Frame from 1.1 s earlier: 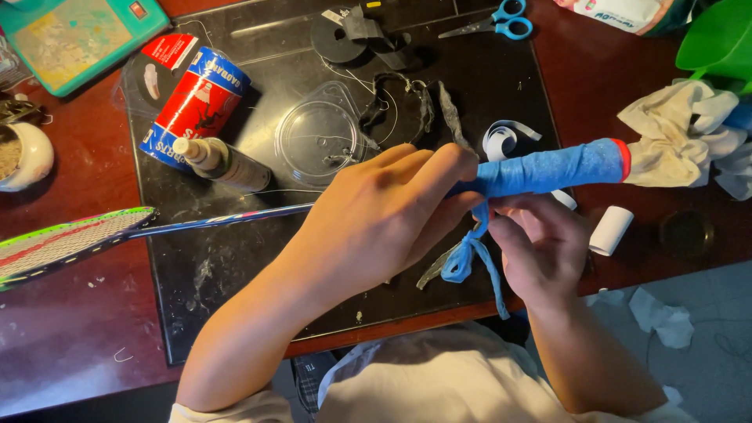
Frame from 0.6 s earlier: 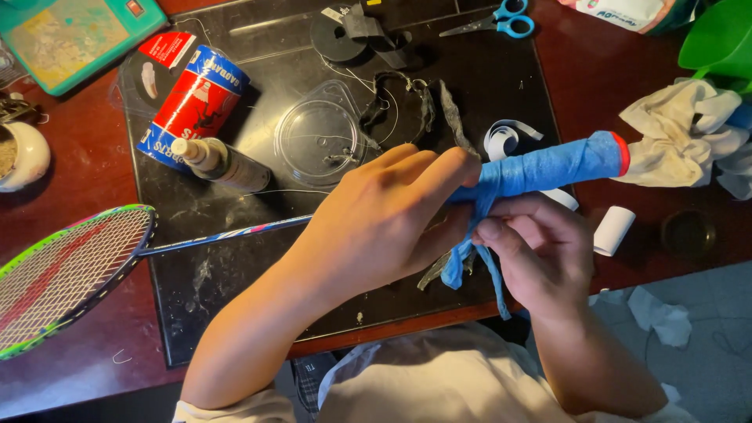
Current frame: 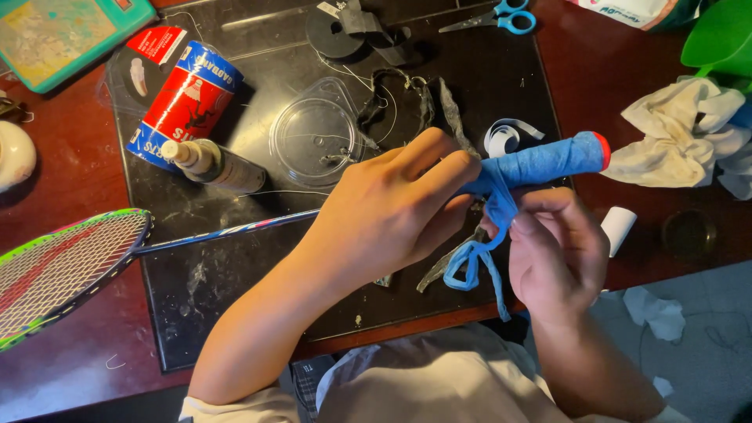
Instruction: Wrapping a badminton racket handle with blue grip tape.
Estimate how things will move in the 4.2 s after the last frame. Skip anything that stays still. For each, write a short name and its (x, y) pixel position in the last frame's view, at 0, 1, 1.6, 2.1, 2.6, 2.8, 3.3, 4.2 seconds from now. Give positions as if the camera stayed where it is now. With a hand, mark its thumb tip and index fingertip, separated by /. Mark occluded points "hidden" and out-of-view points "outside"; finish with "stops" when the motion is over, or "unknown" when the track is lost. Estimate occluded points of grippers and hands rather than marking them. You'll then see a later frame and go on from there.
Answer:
badminton racket with green rim and blue handle: (276, 221) (272, 221) (270, 224) (270, 225) (267, 219) (262, 224) (234, 260) (263, 256)
blue grip tape strip: (490, 235) (484, 233) (487, 239) (476, 239) (473, 249) (473, 255) (473, 252) (476, 259)
left hand: (466, 210)/(464, 178) (465, 207)/(477, 173) (471, 211)/(479, 191) (472, 209)/(473, 191) (476, 216)/(467, 181) (481, 225)/(477, 179) (482, 203)/(489, 184) (477, 251)/(495, 188)
right hand: (525, 223)/(521, 215) (516, 220)/(504, 208) (513, 222)/(501, 211) (484, 234)/(481, 207) (483, 225)/(483, 213) (484, 213)/(478, 202) (480, 221)/(475, 204) (489, 234)/(484, 217)

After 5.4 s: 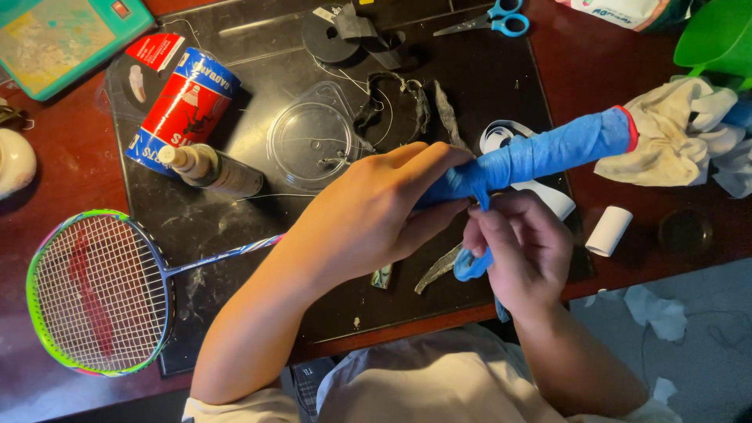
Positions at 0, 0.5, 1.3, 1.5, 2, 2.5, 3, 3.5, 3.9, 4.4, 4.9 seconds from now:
badminton racket with green rim and blue handle: (270, 241) (272, 232) (282, 230) (284, 231) (287, 237) (285, 235) (270, 234) (270, 242) (269, 229) (263, 212) (257, 212)
blue grip tape strip: (477, 249) (468, 234) (460, 234) (459, 235) (461, 237) (461, 238) (463, 234) (471, 236) (462, 241) (441, 229) (435, 252)
left hand: (458, 217)/(469, 163) (460, 212)/(466, 149) (464, 204)/(469, 148) (462, 206)/(468, 150) (465, 203)/(467, 145) (464, 208)/(467, 151) (460, 206)/(464, 156) (453, 222)/(457, 164) (436, 240)/(429, 223) (436, 254)/(436, 241) (430, 227)/(441, 224)
right hand: (487, 220)/(488, 213) (488, 215)/(476, 215) (486, 198)/(488, 200) (484, 197)/(490, 199) (487, 194)/(493, 200) (490, 196)/(497, 205) (495, 195)/(532, 177) (476, 204)/(466, 189) (478, 207)/(468, 183) (471, 203)/(464, 178) (457, 206)/(449, 188)

